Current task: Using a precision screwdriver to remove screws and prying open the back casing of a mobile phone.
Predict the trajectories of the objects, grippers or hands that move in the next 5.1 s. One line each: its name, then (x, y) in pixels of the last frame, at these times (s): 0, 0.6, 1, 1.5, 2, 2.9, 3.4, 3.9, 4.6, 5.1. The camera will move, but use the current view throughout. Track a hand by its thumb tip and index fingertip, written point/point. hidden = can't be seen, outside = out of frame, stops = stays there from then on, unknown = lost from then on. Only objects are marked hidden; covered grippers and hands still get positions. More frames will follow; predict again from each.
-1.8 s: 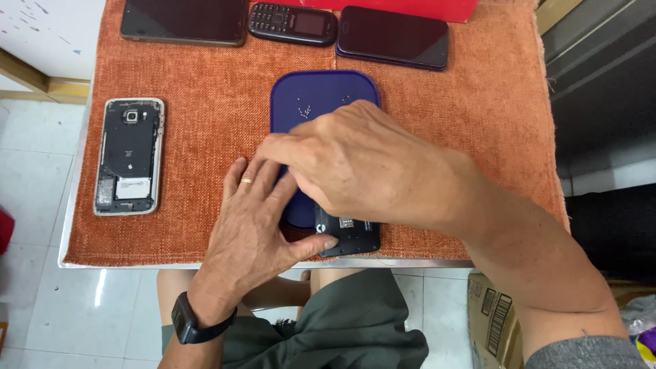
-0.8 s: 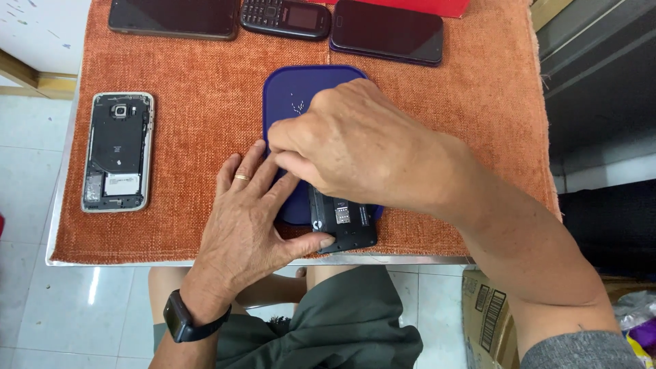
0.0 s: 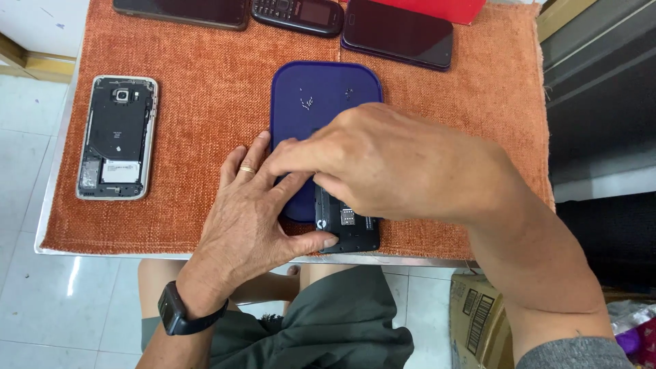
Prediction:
left hand: (336, 243)/(315, 155) (334, 243)/(321, 165) (336, 244)/(319, 167) (333, 244)/(318, 161) (336, 241)/(321, 162) (336, 242)/(301, 152) (335, 241)/(305, 153) (337, 240)/(310, 158) stops
right hand: (320, 173)/(262, 173) (319, 167)/(284, 174) (306, 164)/(310, 165) (321, 168)/(273, 176) (304, 148)/(336, 158) (299, 149)/(323, 150) (328, 160)/(264, 151) (293, 148)/(296, 151) (305, 156)/(277, 155) (312, 170)/(287, 167)

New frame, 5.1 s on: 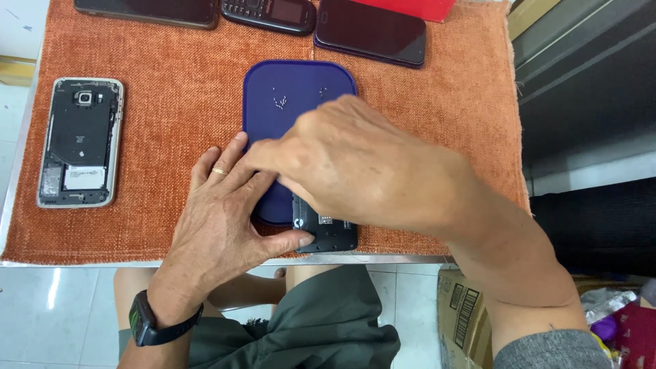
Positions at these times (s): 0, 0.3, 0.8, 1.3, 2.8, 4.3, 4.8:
right hand: (281, 169)/(256, 167) (294, 161)/(258, 174) (269, 158)/(291, 162) (297, 158)/(247, 179) (279, 147)/(278, 154) (271, 143)/(278, 156) (285, 154)/(256, 158)

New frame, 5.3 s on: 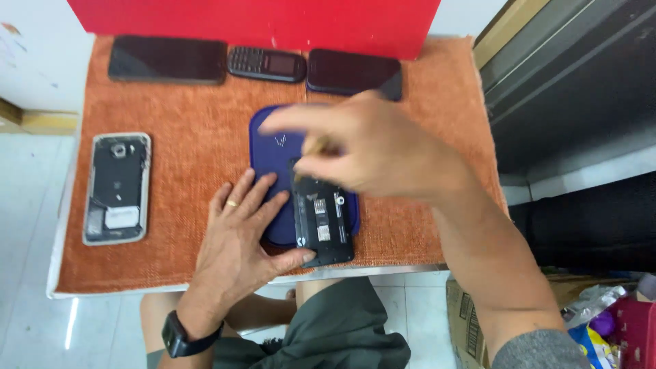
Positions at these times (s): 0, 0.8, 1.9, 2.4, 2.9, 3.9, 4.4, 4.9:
gold precision screwdriver: (314, 154) (366, 90) (359, 100) (357, 105) (352, 107) (351, 104) (354, 101) (355, 101)
left hand: (311, 256)/(284, 194) (306, 256)/(286, 198) (303, 246)/(284, 200) (302, 242)/(282, 201) (291, 205)/(268, 169) (280, 168)/(263, 138) (322, 136)/(304, 114) (314, 135)/(311, 129)
right hand: (295, 163)/(260, 130) (381, 79)/(389, 41) (360, 85)/(365, 65) (359, 93)/(359, 66) (352, 95)/(353, 67) (353, 88)/(356, 62) (355, 83)/(360, 58) (358, 81)/(361, 56)

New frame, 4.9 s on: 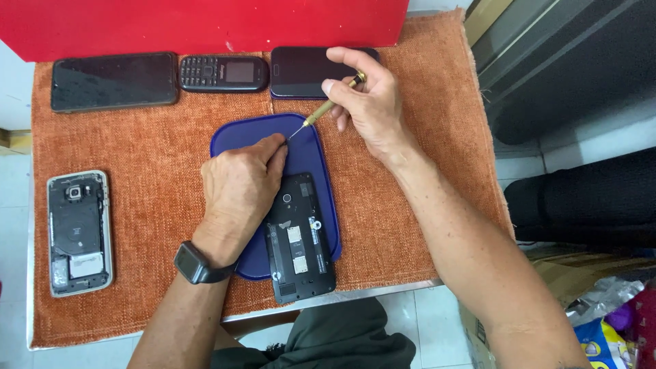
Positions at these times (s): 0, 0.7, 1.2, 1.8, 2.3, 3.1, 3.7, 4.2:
gold precision screwdriver: (325, 108) (332, 110) (330, 95) (327, 108) (315, 120) (326, 142) stops
left hand: (285, 150)/(282, 141) (263, 149)/(264, 137) (203, 137)/(202, 127) (208, 247)/(203, 244) (202, 255)/(199, 251) (200, 255)/(197, 254) stops
right hand: (324, 86)/(327, 54) (333, 93)/(328, 57) (333, 79)/(336, 40) (324, 88)/(323, 59) (309, 104)/(309, 73) (318, 121)/(313, 96) (314, 125)/(309, 103) (313, 128)/(308, 104)

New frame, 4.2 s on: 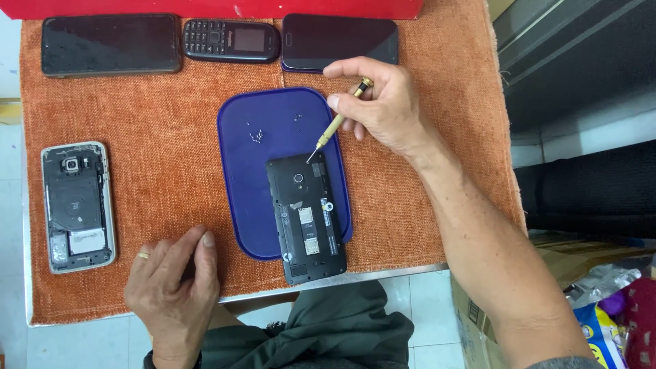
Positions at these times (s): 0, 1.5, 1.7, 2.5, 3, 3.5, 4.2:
gold precision screwdriver: (338, 121) (328, 143) (325, 143) (309, 145) (305, 160) hidden hidden
left hand: (207, 230)/(203, 232) (210, 230)/(206, 230) (205, 231)/(204, 233) (300, 305)/(279, 235) (305, 290)/(284, 236) (303, 289)/(283, 237) (329, 282)/(302, 219)
right hand: (329, 102)/(325, 75) (308, 130)/(285, 113) (295, 143)/(262, 120) (291, 140)/(271, 121) (301, 141)/(272, 132) (294, 140)/(269, 127) (306, 146)/(271, 153)

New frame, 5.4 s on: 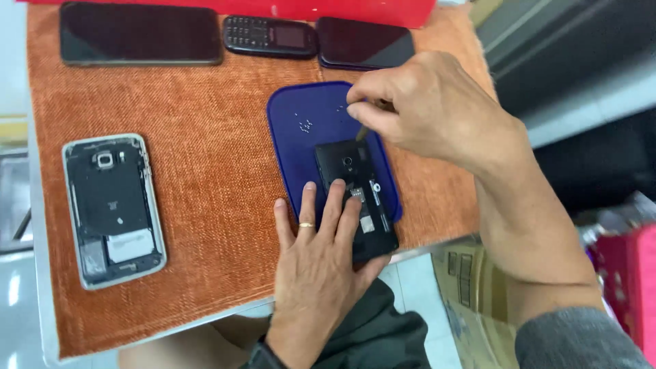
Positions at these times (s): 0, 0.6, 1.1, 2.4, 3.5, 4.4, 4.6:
black smartphone with exposed SIM slots: (356, 201) (358, 203) (371, 208) (358, 220) (356, 222) stops
left hand: (388, 257)/(356, 198) (385, 261)/(358, 202) (397, 275)/(359, 209) (392, 279)/(353, 214) (391, 279)/(353, 217) stops
right hand: (357, 101)/(359, 108) (369, 123)/(343, 119) (374, 127)/(382, 141) (348, 131)/(362, 140) (362, 148)/(351, 157) (370, 132)/(371, 156) (357, 135)/(336, 152)

